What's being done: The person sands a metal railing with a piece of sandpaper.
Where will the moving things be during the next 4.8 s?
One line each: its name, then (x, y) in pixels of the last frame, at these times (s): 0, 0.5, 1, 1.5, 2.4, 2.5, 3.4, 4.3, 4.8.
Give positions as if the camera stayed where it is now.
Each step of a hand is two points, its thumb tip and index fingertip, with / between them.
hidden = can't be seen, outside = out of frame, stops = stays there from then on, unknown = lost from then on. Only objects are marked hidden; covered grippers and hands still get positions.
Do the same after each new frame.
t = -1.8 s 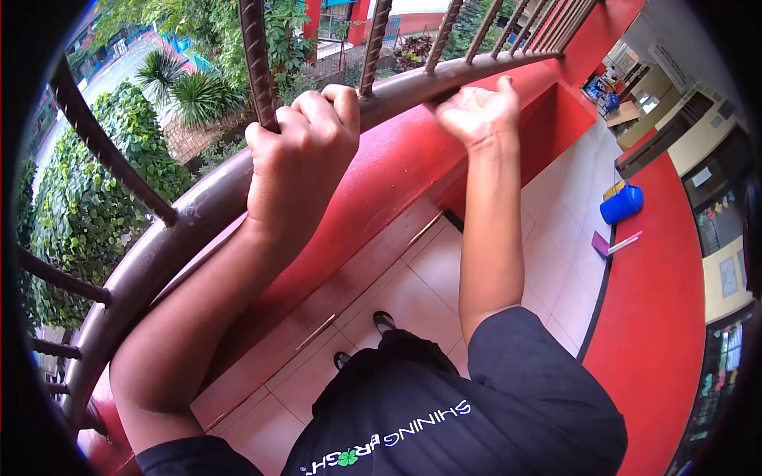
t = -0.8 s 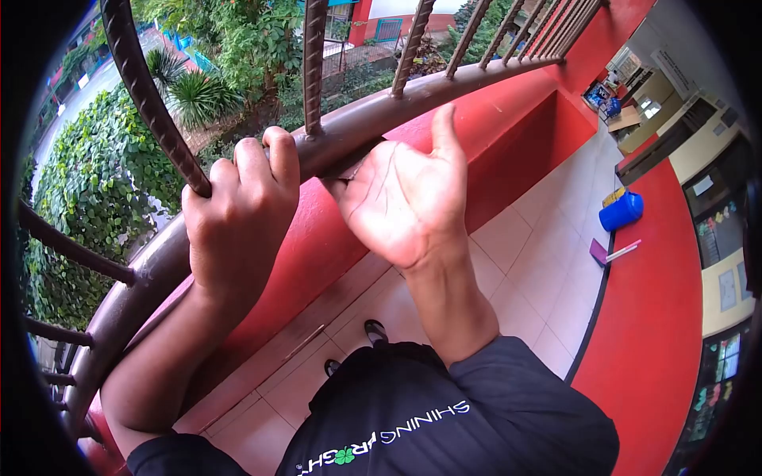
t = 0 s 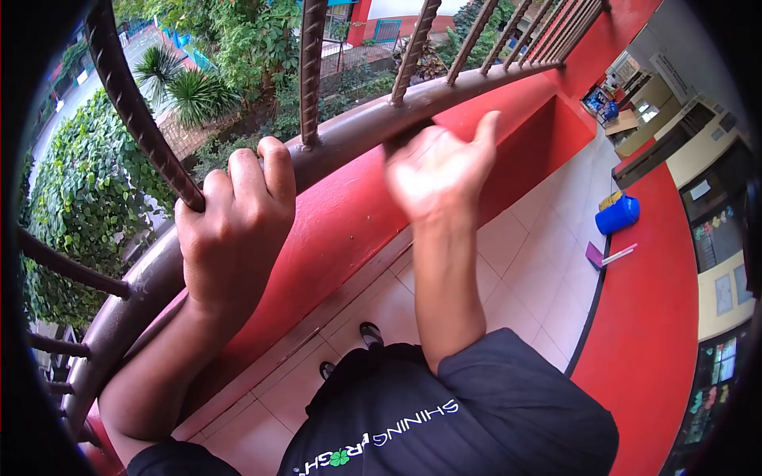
brown sandpaper piece: (407, 134) (425, 125) (377, 153) (372, 156) (333, 187) (387, 150) (411, 135) (409, 134) (364, 164)
right hand: (492, 113)/(398, 90) (503, 99)/(416, 79) (477, 106)/(374, 91) (468, 111)/(372, 97) (456, 125)/(349, 108) (483, 119)/(380, 105) (489, 115)/(403, 96) (484, 116)/(400, 89) (457, 111)/(353, 107)

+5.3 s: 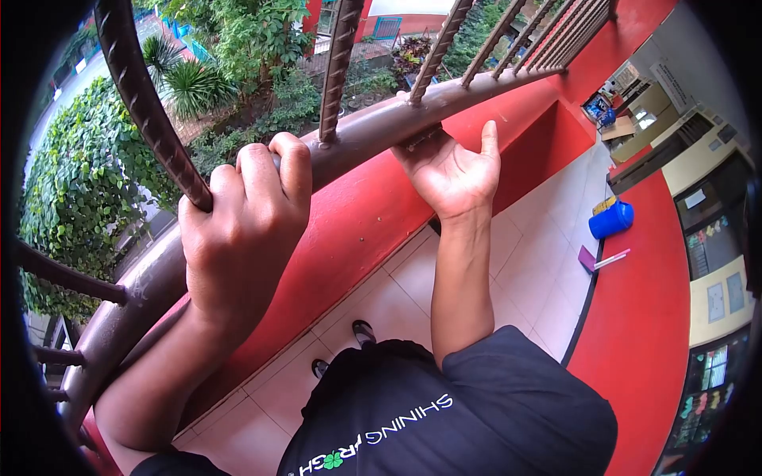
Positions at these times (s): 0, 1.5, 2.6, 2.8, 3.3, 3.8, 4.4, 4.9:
brown sandpaper piece: (419, 137) (445, 125) (430, 128) (419, 137) (379, 158) (362, 170) (443, 132) (453, 121)
left hand: (259, 160)/(263, 160) (256, 160)/(263, 160) (260, 159)/(265, 163) (256, 160)/(262, 162) (253, 161)/(264, 159) (242, 162)/(257, 160) (251, 165)/(259, 153) (248, 162)/(266, 141)
right hand: (493, 124)/(415, 96) (515, 114)/(437, 88) (498, 100)/(420, 85) (486, 121)/(409, 90) (445, 120)/(381, 85) (433, 125)/(369, 97) (500, 113)/(437, 78) (491, 97)/(455, 70)

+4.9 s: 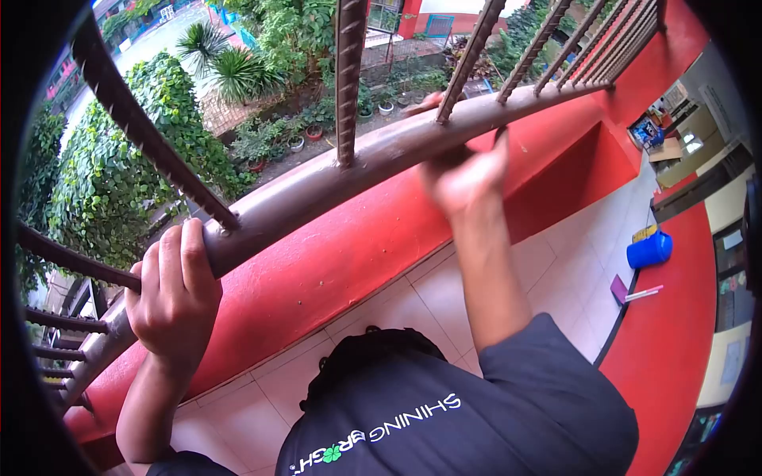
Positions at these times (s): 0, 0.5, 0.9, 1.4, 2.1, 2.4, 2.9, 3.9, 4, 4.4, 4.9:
brown sandpaper piece: (448, 156) (518, 122) (512, 126) (476, 135) (346, 209) (360, 200) (286, 239) (348, 209) (359, 201) (263, 260) (285, 243)
left hand: (180, 237)/(189, 220) (184, 243)/(186, 223) (179, 245)/(171, 233) (179, 258)/(167, 236) (185, 253)/(185, 222) (157, 280)/(154, 267) (148, 282)/(143, 269) (148, 277)/(137, 256) (148, 278)/(136, 258) (145, 274)/(138, 266) (140, 275)/(140, 279)
right hand: (502, 125)/(449, 92) (558, 119)/(519, 80) (548, 107)/(516, 79) (543, 127)/(501, 91) (441, 167)/(348, 130) (453, 178)/(358, 129) (348, 168)/(289, 171) (451, 186)/(342, 144) (462, 187)/(350, 139) (375, 219)/(256, 187) (402, 234)/(292, 172)

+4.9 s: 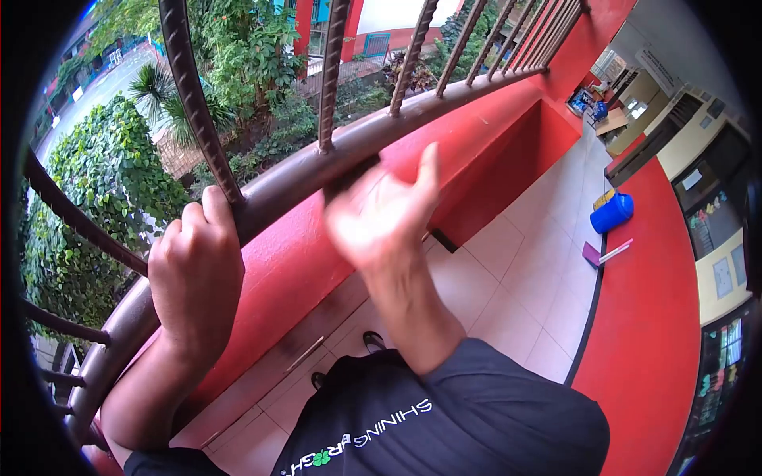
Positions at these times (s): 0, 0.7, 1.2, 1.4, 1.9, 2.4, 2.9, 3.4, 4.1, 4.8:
brown sandpaper piece: (351, 175) (333, 194) (292, 221) (370, 165) (350, 180) (278, 236) (305, 232) (393, 264) (455, 286) (438, 260)
left hand: (206, 214)/(206, 218) (208, 217)/(205, 213) (210, 215)/(204, 207) (209, 216)/(205, 208) (209, 215)/(206, 212) (207, 213)/(207, 222) (206, 214)/(207, 220) (240, 224)/(210, 216) (294, 214)/(222, 221) (306, 214)/(222, 222)
right hand: (440, 149)/(356, 122) (420, 151)/(335, 130) (401, 151)/(317, 143) (445, 141)/(373, 121) (418, 146)/(349, 133) (319, 186)/(260, 189) (349, 214)/(320, 204) (460, 377)/(460, 374) (465, 282)/(454, 273) (454, 263)/(447, 231)

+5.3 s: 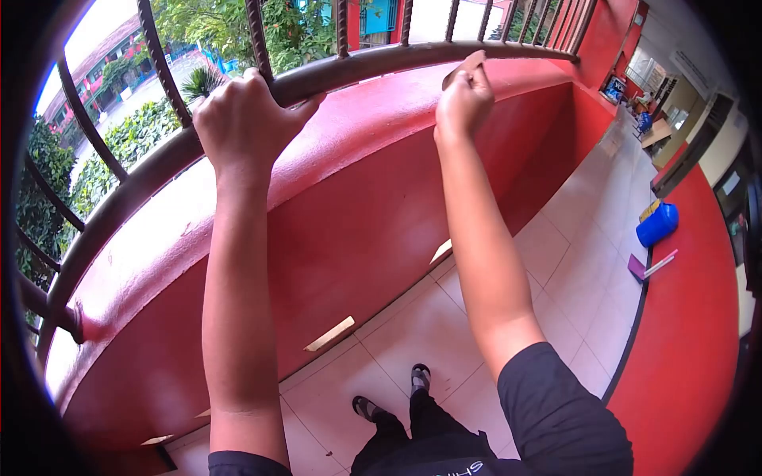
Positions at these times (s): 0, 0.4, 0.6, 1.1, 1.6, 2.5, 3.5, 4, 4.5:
brown sandpaper piece: (464, 68) (388, 49) (374, 50) (368, 54) (377, 52) (388, 45) (456, 34) (378, 50) (412, 47)
right hand: (464, 71)/(463, 57) (376, 66)/(390, 39) (362, 82)/(373, 39) (364, 51)/(372, 38) (373, 60)/(374, 46) (380, 56)/(380, 42) (452, 31)/(453, 32) (370, 88)/(383, 51) (391, 82)/(408, 57)

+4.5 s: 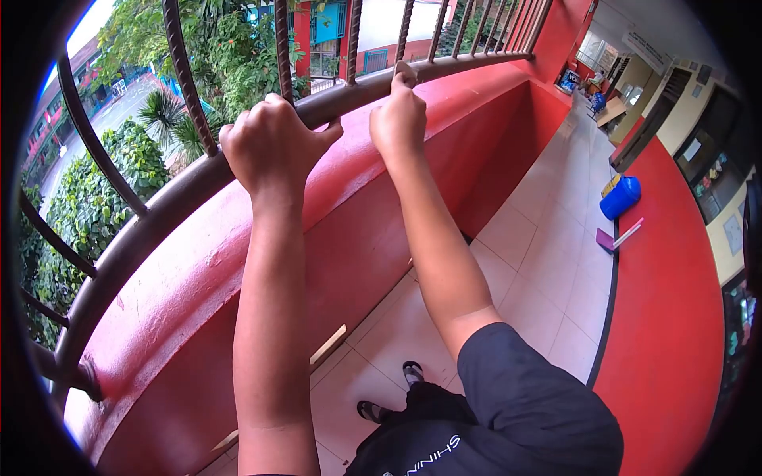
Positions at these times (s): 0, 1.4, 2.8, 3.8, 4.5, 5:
brown sandpaper piece: (406, 74) (421, 65) (381, 63) (372, 79) (402, 77) (383, 79)
right hand: (390, 106)/(401, 81) (423, 84)/(416, 62) (378, 87)/(380, 60) (372, 106)/(368, 81) (394, 112)/(397, 82) (376, 111)/(379, 81)

